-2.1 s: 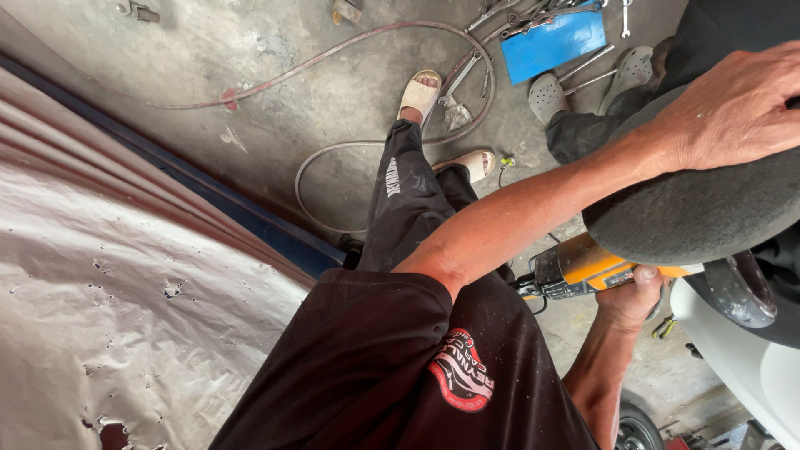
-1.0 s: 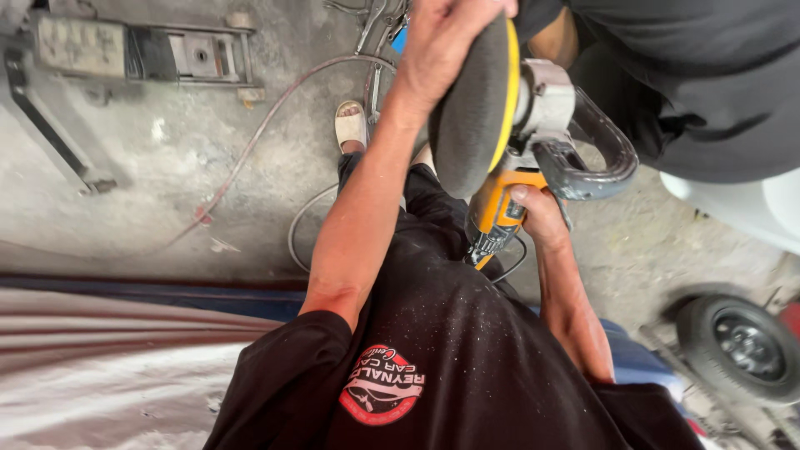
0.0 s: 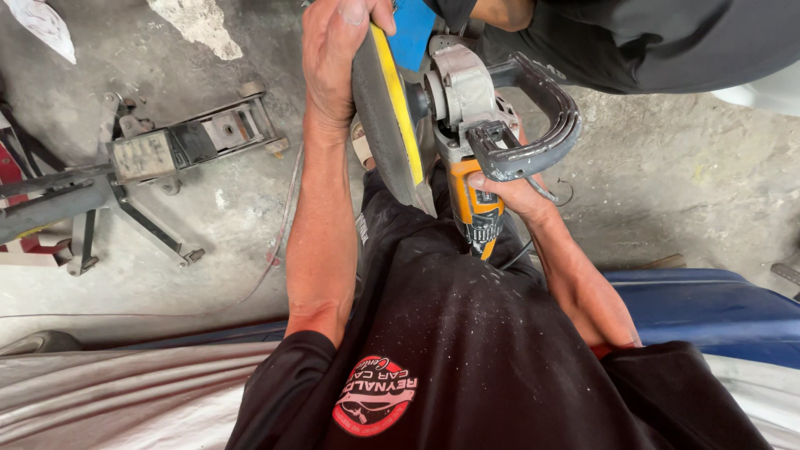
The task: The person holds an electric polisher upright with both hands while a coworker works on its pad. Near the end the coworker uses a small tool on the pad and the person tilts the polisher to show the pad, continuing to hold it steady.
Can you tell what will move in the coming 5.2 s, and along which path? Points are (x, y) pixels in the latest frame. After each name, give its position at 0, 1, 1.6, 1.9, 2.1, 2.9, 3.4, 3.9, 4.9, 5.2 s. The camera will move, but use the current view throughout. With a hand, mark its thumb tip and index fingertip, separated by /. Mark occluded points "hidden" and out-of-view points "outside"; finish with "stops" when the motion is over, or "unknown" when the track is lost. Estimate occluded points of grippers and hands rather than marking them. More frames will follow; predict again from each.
orange electric polisher with foam pad: (465, 138) (484, 125) (427, 155) (393, 153) (430, 135) (522, 73) (548, 75) (546, 76) (514, 77) (508, 73)
left hand: (355, 10)/(380, 28) (389, 10)/(406, 9) (268, 8)/(330, 38) (223, 25)/(296, 63) (283, 23)/(327, 35) outside outside outside outside outside
right hand: (472, 178)/(484, 124) (501, 171)/(488, 156) (427, 207)/(485, 113) (402, 210)/(459, 116) (438, 183)/(482, 99) (583, 50)/(520, 22) (591, 55)/(542, 32) (589, 57)/(540, 37) (568, 60)/(528, 38) (557, 60)/(521, 40)

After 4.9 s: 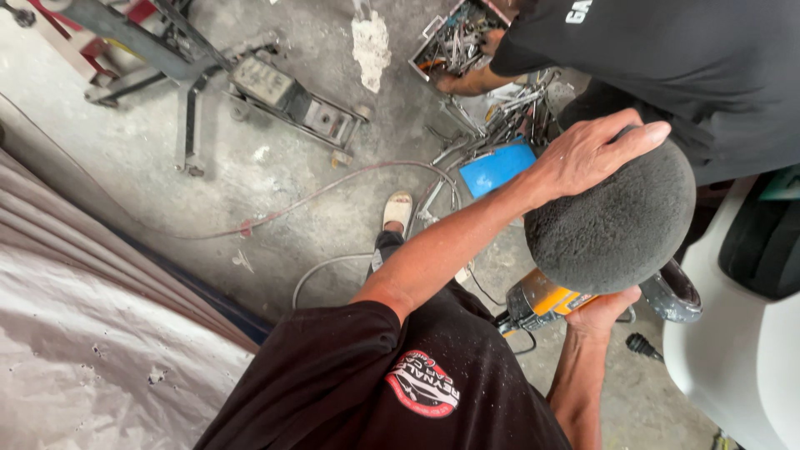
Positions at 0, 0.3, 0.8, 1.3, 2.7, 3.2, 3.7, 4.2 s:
orange electric polisher with foam pad: (600, 250) (597, 245) (602, 255) (606, 257) (550, 254) (546, 253) stops
left hand: (648, 150)/(667, 134) (639, 150)/(656, 129) (644, 157)/(664, 135) (655, 151)/(647, 145) (563, 121)/(566, 140) (573, 119)/(574, 144) (582, 132)/(581, 145) (588, 125)/(590, 141)
right hand: (634, 270)/(612, 238) (626, 264)/(607, 236) (632, 275)/(612, 244) (645, 286)/(618, 248) (559, 271)/(549, 251) (541, 267)/(540, 248) (547, 270)/(547, 249) (530, 270)/(544, 247)

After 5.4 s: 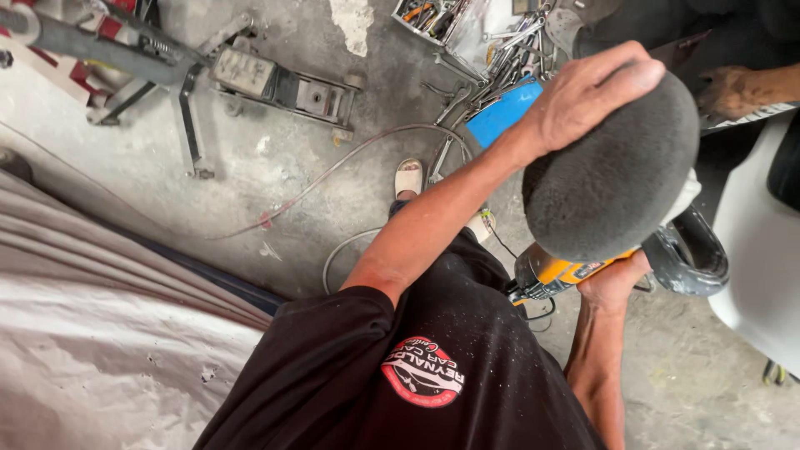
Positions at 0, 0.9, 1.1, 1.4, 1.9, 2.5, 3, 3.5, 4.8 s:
orange electric polisher with foam pad: (612, 212) (641, 219) (647, 221) (649, 227) (634, 239) (560, 206) (512, 178) (472, 213) (488, 207)
left hand: (651, 70)/(648, 82) (680, 87)/(673, 97) (685, 91)/(684, 103) (695, 95)/(689, 101) (677, 93)/(677, 101) (523, 50)/(572, 66) (565, 89)/(584, 111) (542, 110)/(567, 125) (518, 127)/(561, 125)
right hand: (647, 235)/(622, 207) (688, 256)/(655, 212) (693, 259)/(660, 212) (690, 266)/(650, 218) (673, 272)/(643, 233) (565, 227)/(586, 201) (487, 244)/(553, 196) (456, 274)/(517, 232) (484, 282)/(527, 234)

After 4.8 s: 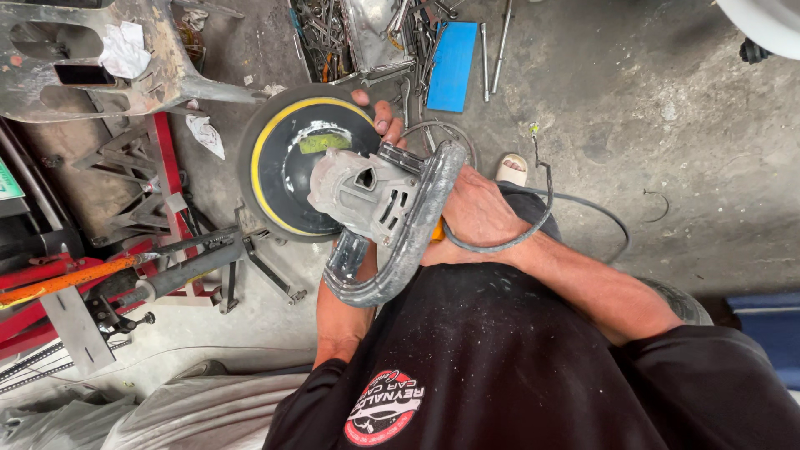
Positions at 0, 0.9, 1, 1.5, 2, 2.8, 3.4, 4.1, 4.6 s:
orange electric polisher with foam pad: (369, 200) (387, 192) (385, 192) (376, 194) (360, 206) (362, 220) (427, 146) (437, 110) (438, 108)
left hand: (332, 134)/(365, 99) (267, 135)/(320, 101) (264, 135)/(325, 121) (253, 162)/(304, 158) (246, 133)/(297, 136) (309, 157)/(344, 139) (460, 236)/(473, 201) (467, 189)/(464, 156) (457, 183)/(463, 148)
right hand: (421, 251)/(423, 189) (434, 242)/(416, 161) (428, 236)/(408, 158) (426, 229)/(404, 154) (401, 261)/(395, 181) (400, 264)/(405, 201) (411, 211)/(431, 132) (409, 165)/(446, 87) (420, 167)/(449, 98)

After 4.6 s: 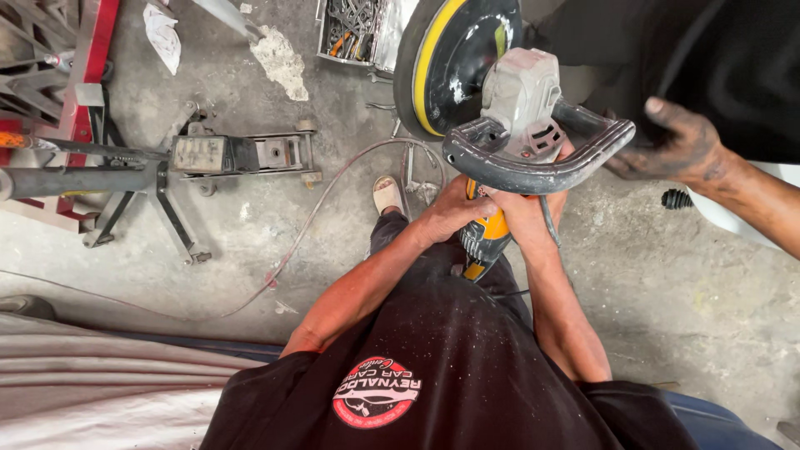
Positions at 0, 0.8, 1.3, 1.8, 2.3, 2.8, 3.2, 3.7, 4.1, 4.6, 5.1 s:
orange electric polisher with foam pad: (512, 135) (480, 125) (483, 141) (461, 161) (442, 151) (435, 136) (434, 135) (441, 131) (439, 131) (438, 131) (458, 131)
left hand: (491, 207)/(500, 178) (466, 179)/(486, 180) (447, 175)/(484, 171) (440, 177)/(443, 152) (400, 151)/(455, 145) (392, 143)/(476, 163) (393, 144)/(476, 162) (417, 142)/(477, 158) (409, 142)/(475, 161) (411, 142)/(470, 157) (430, 141)/(481, 161)
right hand: (485, 180)/(538, 132) (518, 201)/(498, 178) (489, 239)/(492, 199) (474, 265)/(489, 216) (462, 249)/(484, 202) (456, 235)/(476, 184) (456, 233)/(477, 184) (455, 234)/(486, 183) (453, 233)/(482, 186) (451, 232)/(480, 187) (467, 227)/(482, 187)

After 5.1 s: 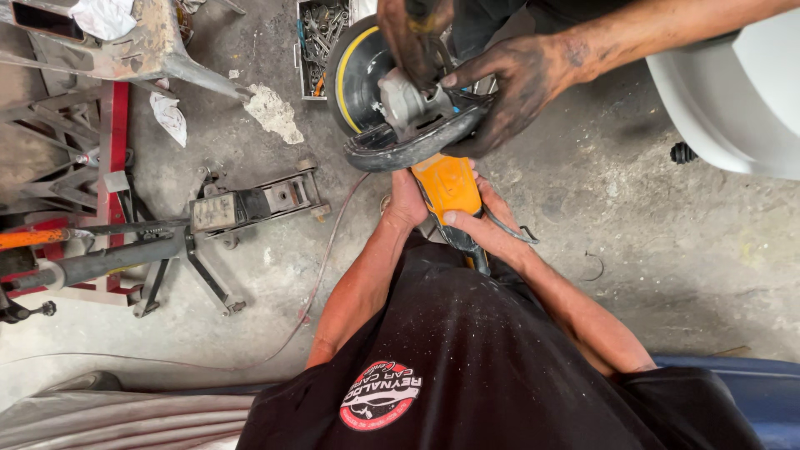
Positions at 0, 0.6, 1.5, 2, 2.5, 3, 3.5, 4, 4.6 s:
orange electric polisher with foam pad: (422, 127) (447, 121) (474, 131) (473, 128) (476, 127) (472, 125) (482, 128) stops
left hand: (400, 143)/(454, 150) (442, 154)/(461, 146) (494, 165)/(462, 150) (489, 165)/(471, 150) (492, 164)/(473, 152) (489, 159)/(470, 142) (495, 161)/(475, 146) (496, 158)/(480, 145) (500, 158)/(482, 147)
right hand: (450, 216)/(460, 174) (459, 217)/(472, 176) (475, 198)/(477, 168) (472, 200)/(483, 167) (474, 200)/(486, 167) (473, 195)/(482, 164) (476, 194)/(489, 166) stops

